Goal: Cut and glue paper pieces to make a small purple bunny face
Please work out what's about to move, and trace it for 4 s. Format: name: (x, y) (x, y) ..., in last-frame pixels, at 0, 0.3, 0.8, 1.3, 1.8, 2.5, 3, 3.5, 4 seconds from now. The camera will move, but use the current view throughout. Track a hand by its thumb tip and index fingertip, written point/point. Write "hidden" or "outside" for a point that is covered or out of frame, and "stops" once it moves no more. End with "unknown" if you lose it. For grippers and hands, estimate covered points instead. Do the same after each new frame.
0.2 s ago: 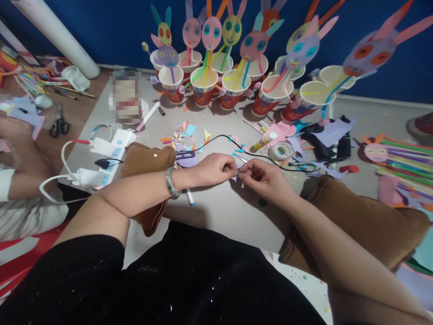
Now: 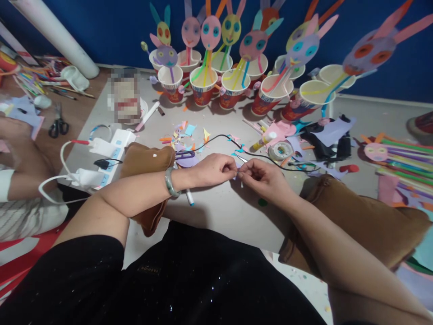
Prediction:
yellow and white glue stick: (262, 142) (262, 142) (262, 142) (269, 145) (251, 175) (244, 176) (247, 175) (242, 176) (254, 172)
left hand: (233, 173)/(232, 175) (232, 173)/(232, 176) (229, 183)/(228, 188) (219, 183)/(218, 186) (214, 184)/(214, 189) (213, 183)/(214, 190) (212, 184)/(213, 190) (211, 184)/(215, 188) (213, 183)/(216, 186)
right hand: (236, 174)/(241, 175) (237, 174)/(243, 176) (263, 147)/(278, 135) (260, 149)/(264, 146) (245, 179)/(245, 174) (240, 179)/(238, 176) (242, 177)/(241, 173) (238, 180)/(235, 176) (248, 174)/(248, 172)

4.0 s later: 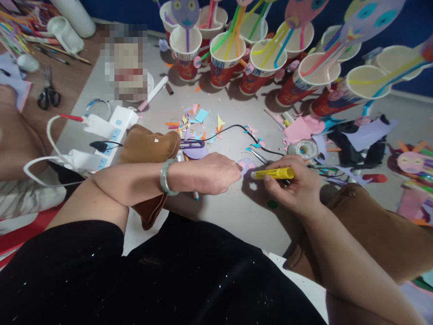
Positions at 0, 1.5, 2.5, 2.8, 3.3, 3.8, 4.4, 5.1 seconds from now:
yellow and white glue stick: (274, 173) (260, 173) (271, 169) (265, 172) (264, 173) (254, 175) (258, 179) (269, 179)
right hand: (264, 174)/(265, 172) (255, 175)/(255, 171) (265, 170)/(266, 167) (262, 171)/(261, 170) (259, 173)/(259, 172) (252, 177)/(252, 175) (252, 180)/(252, 177) (260, 178)/(263, 178)

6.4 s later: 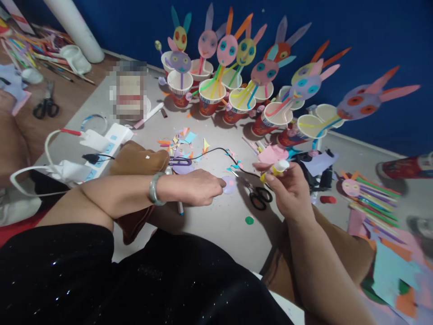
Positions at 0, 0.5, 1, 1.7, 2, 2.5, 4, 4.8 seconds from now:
yellow and white glue stick: (275, 171) (262, 157) stops
left hand: (210, 194)/(207, 199) (212, 196)/(208, 199) (211, 196)/(208, 199) (211, 193)/(211, 196) (213, 193)/(211, 196) (221, 191)/(221, 196) (221, 196)/(220, 198) (214, 186)/(213, 191)
right hand: (264, 176)/(271, 170) (256, 160)/(261, 158) (255, 175)/(254, 168) (243, 197)/(232, 189) (238, 198)/(230, 195) (234, 195)/(233, 192) (230, 196)/(230, 203) (233, 192)/(232, 198)

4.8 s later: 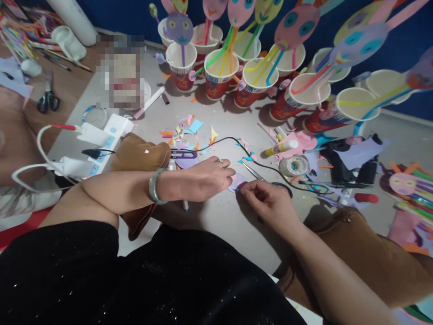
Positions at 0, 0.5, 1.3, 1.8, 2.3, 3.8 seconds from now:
left hand: (221, 181)/(220, 187) (220, 184)/(219, 189) (218, 186)/(215, 193) (218, 189)/(224, 193) (215, 191)/(228, 191) (212, 198)/(232, 191)
right hand: (243, 189)/(242, 195) (239, 189)/(240, 196) (238, 190)/(241, 198) (239, 190)/(241, 198) (238, 190)/(241, 198) (239, 200)/(238, 197)

